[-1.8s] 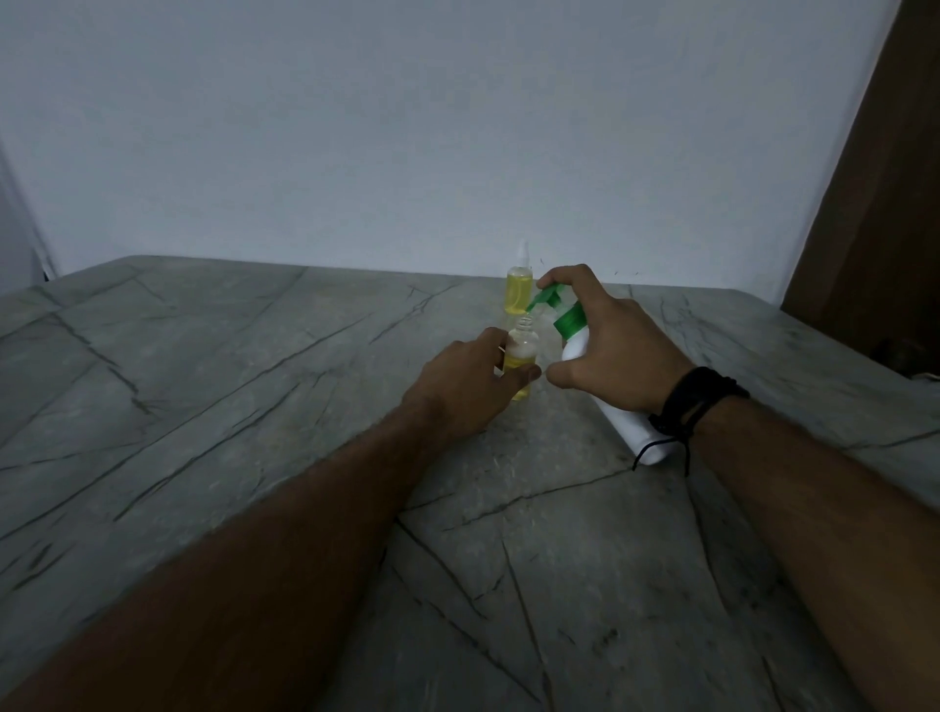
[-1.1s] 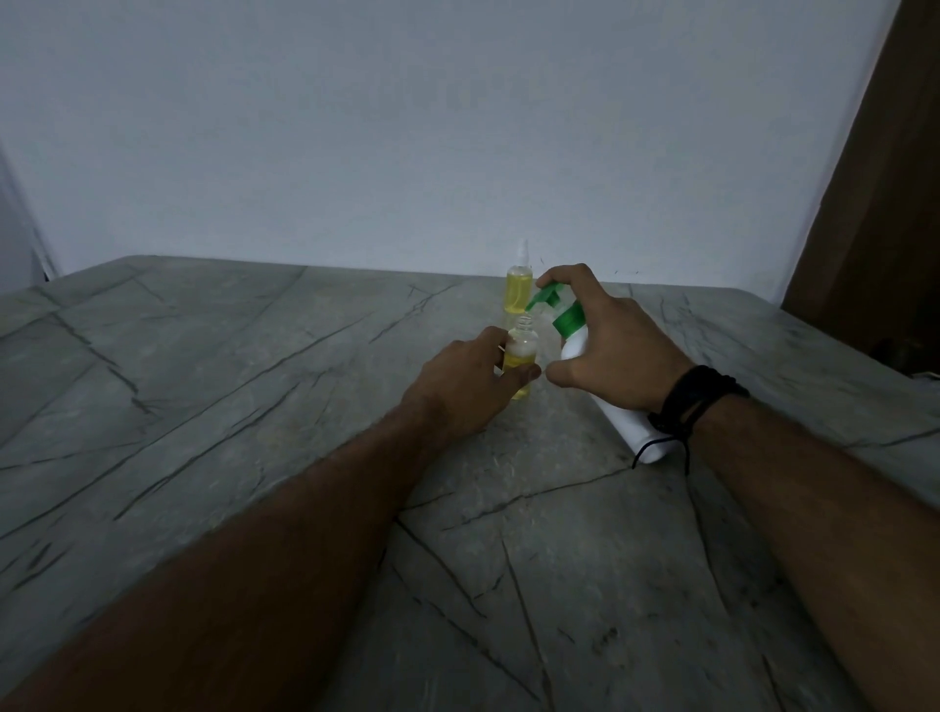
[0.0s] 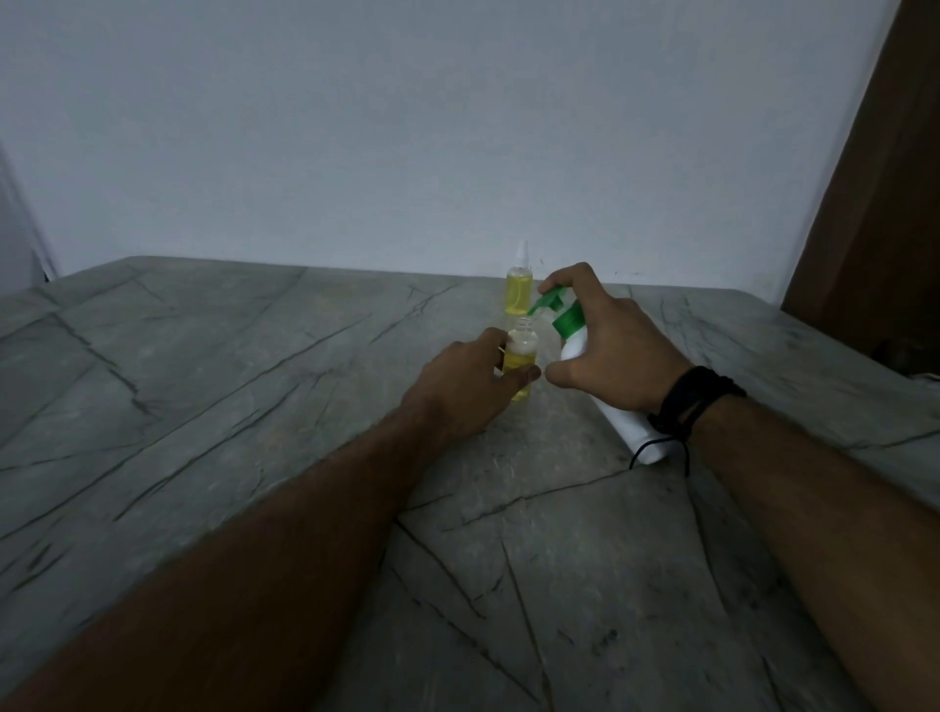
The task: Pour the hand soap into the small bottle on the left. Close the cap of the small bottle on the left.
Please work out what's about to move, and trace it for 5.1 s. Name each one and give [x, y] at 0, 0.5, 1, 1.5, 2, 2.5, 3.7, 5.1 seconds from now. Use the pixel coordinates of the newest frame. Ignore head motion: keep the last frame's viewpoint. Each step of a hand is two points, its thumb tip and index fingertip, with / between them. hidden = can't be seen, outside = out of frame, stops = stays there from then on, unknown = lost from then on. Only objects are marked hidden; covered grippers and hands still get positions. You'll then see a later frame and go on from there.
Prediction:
white soap bottle with green pump: [604, 382] [605, 381] [603, 384] [604, 383] [605, 382] [605, 383] [630, 327] [638, 322]
left hand: [535, 362]/[508, 336] [536, 364]/[509, 337] [535, 362]/[509, 336] [536, 364]/[510, 338] [536, 363]/[511, 338] [536, 363]/[511, 339] [522, 361]/[499, 334] [469, 343]/[451, 329]
right hand: [543, 370]/[541, 291] [543, 369]/[539, 285] [542, 372]/[538, 294] [543, 371]/[539, 291] [545, 371]/[539, 287] [546, 369]/[543, 294] [574, 307]/[650, 263] [508, 282]/[565, 207]

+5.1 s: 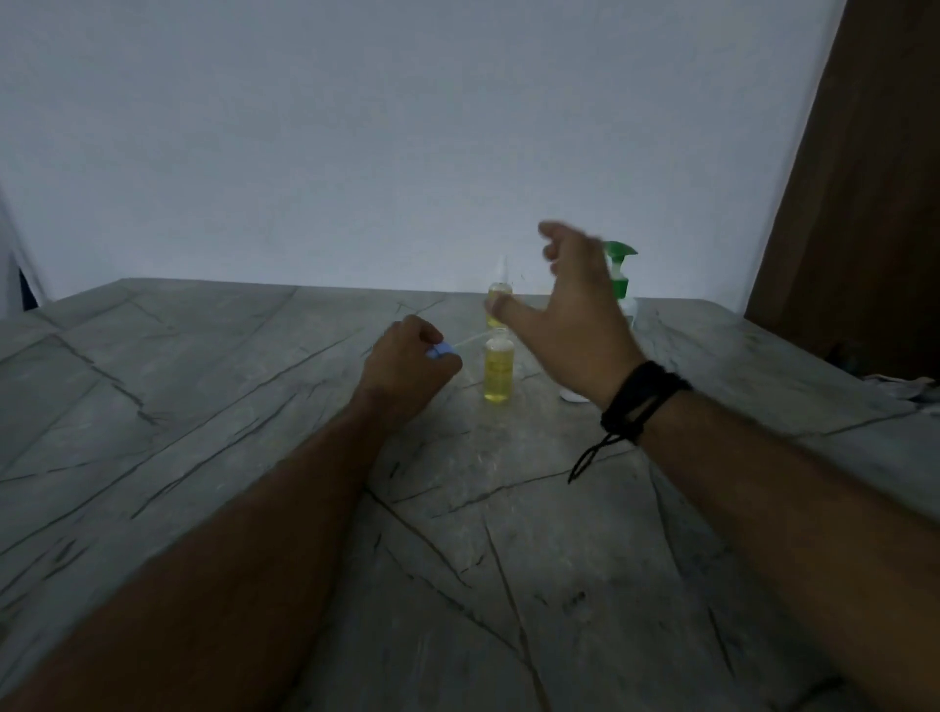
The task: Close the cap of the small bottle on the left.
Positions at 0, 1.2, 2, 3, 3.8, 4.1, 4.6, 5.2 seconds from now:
blue spray cap with tube: [442, 351] [434, 274] [480, 311] [488, 323] stops
left hand: [455, 354]/[439, 341] [448, 271]/[433, 257] [487, 319]/[477, 296] [508, 328]/[490, 319] [495, 325]/[473, 301] [499, 326]/[471, 299] [493, 325]/[475, 303] [505, 334]/[474, 304]
right hand: [490, 299]/[538, 233] [468, 373]/[509, 311] stops

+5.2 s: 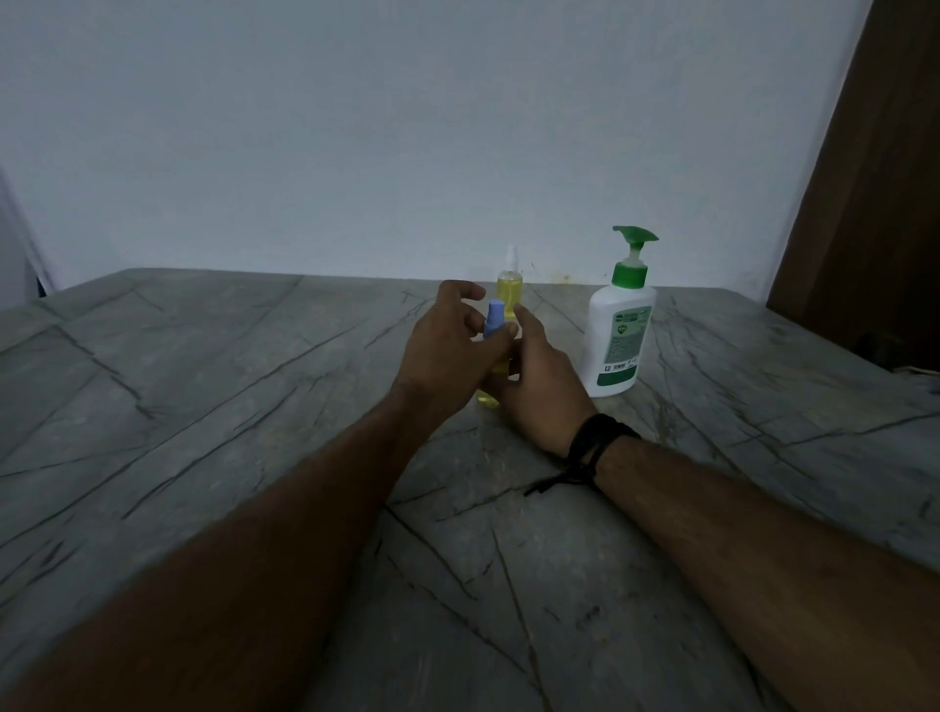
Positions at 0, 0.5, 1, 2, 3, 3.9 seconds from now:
left hand: [514, 324]/[481, 292] [514, 320]/[482, 293] [513, 329]/[485, 309] [516, 361]/[493, 344] [510, 357]/[486, 336] [504, 367]/[474, 366]
right hand: [473, 368]/[513, 299] [473, 367]/[508, 303] [469, 366]/[498, 309] [570, 339]/[653, 286] [634, 365]/[609, 338] [558, 358]/[622, 330]

